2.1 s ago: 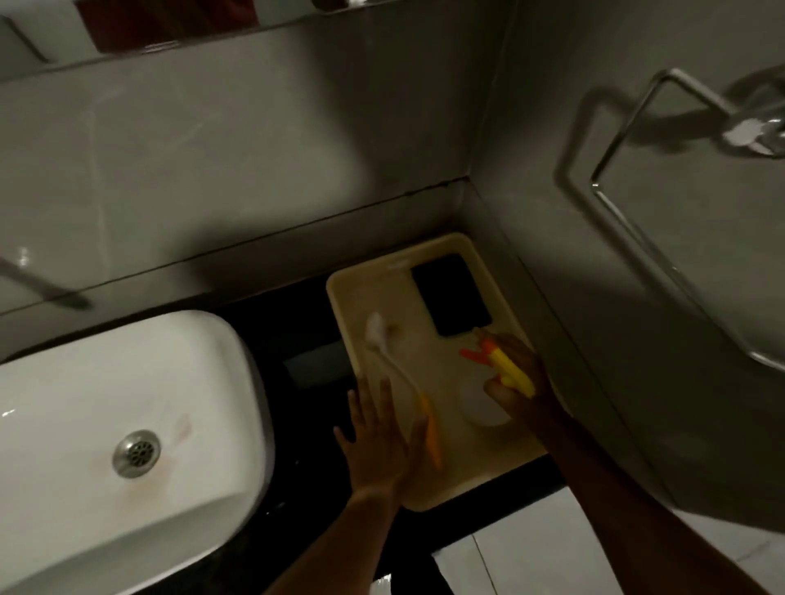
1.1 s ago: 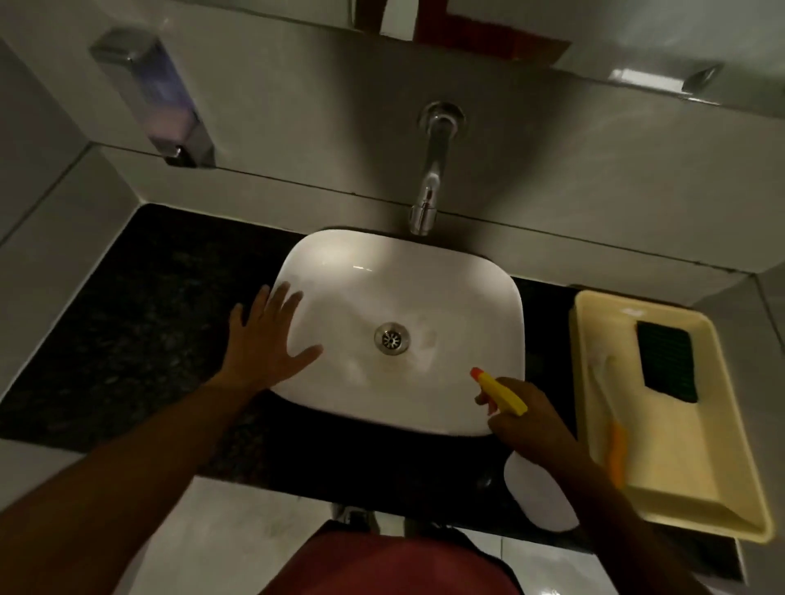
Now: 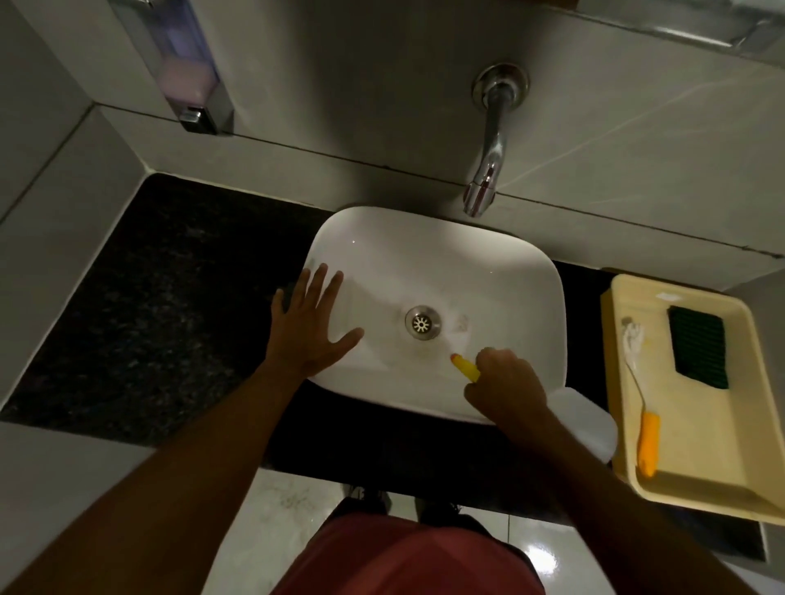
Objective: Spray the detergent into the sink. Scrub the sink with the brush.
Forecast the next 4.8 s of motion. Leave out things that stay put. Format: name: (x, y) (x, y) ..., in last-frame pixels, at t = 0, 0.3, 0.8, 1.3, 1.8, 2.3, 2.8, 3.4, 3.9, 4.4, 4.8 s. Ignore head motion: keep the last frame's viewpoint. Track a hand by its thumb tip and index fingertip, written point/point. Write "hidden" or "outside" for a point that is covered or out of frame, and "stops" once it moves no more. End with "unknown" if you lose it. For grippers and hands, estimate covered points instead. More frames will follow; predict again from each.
spray bottle with yellow and red trigger: (554, 412) (574, 399) (515, 394) (567, 399) (728, 439) (737, 438) (736, 447) stops
white brush with orange handle: (643, 402) (643, 402) (643, 402) (643, 402) (643, 402) (643, 402) (643, 402) (660, 399) (628, 356) (497, 359) (494, 363)
left hand: (360, 329)/(336, 273) (358, 327)/(335, 273) (350, 329)/(334, 274) (354, 329)/(335, 273) (645, 413)/(635, 363) (667, 446)/(642, 394) (644, 442)/(617, 394) (593, 401)/(588, 349) (350, 333)/(312, 297) (351, 337)/(314, 286) (352, 335)/(313, 286)
right hand: (477, 385)/(488, 377) (518, 345)/(532, 346) (465, 336)/(467, 334) (528, 329)/(528, 324) (768, 427)/(784, 402) (769, 427)/outside (674, 473)/(686, 471) (658, 419)/(670, 416) (620, 364)/(618, 373) (506, 369)/(506, 365) (526, 393)/(516, 379)

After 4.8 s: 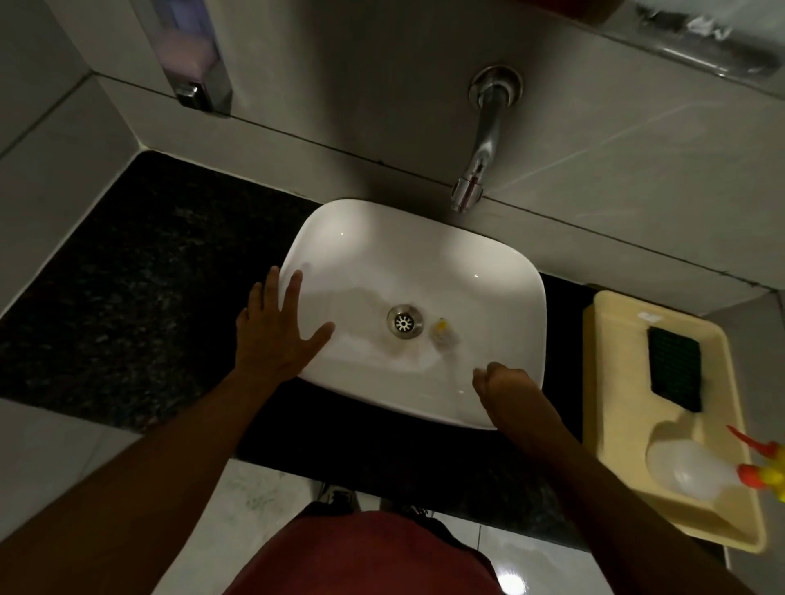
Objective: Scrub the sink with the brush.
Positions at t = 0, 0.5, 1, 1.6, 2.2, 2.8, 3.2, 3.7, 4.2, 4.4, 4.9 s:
white brush with orange handle: (472, 366) (420, 386) (407, 307) (488, 361) (404, 333) (477, 334) (427, 365) (385, 330) (447, 335) (441, 342) (371, 359)
left hand: (331, 325)/(296, 272) (330, 325)/(296, 275) (330, 323)/(294, 271) (327, 318)/(293, 267) (327, 315)/(293, 268) (327, 313)/(294, 268) (327, 316)/(294, 269) (324, 313)/(290, 270) stops
right hand: (502, 398)/(493, 383) (438, 404)/(436, 397) (414, 315)/(418, 323) (496, 358)/(506, 376) (405, 332)/(412, 347) (479, 333)/(495, 347) (434, 368)/(455, 385) (393, 339)/(396, 341) (449, 330)/(464, 344) (440, 337)/(458, 351) (384, 353)/(396, 370)

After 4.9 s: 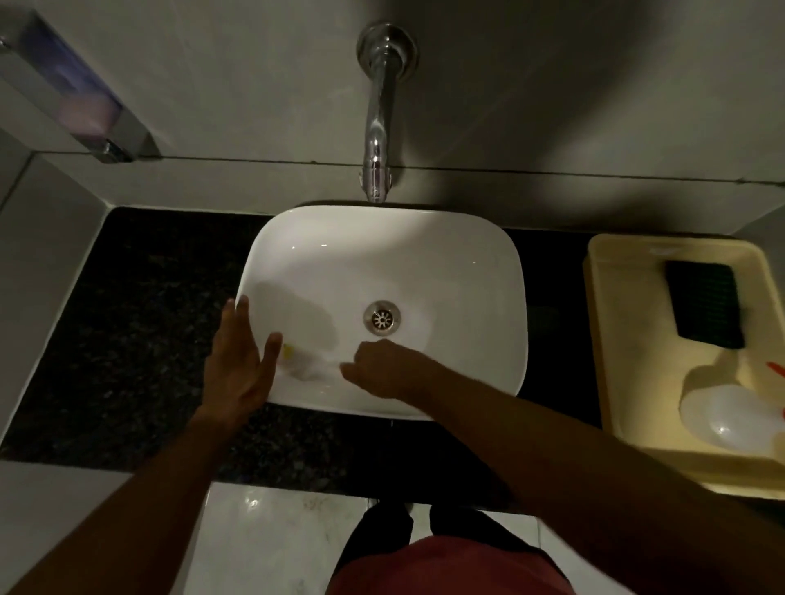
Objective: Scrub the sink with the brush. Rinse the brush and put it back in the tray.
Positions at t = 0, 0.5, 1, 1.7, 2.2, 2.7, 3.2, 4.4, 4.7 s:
white brush with orange handle: (341, 368) (394, 313) (457, 338) (434, 335) (415, 329) (415, 331) (424, 329) (410, 334) (406, 335)
left hand: (275, 334)/(239, 298) (274, 333)/(237, 296) (273, 333)/(237, 296) (400, 195)/(379, 185) (390, 175)/(364, 150) (401, 187)/(371, 169) (405, 194)/(376, 177) (404, 196)/(365, 179) (385, 191)/(369, 178)
right hand: (346, 362)/(367, 374) (393, 311)/(413, 324) (461, 329)/(475, 338) (431, 327)/(448, 361) (417, 325)/(417, 360) (417, 326)/(418, 358) (424, 321)/(426, 352) unknown

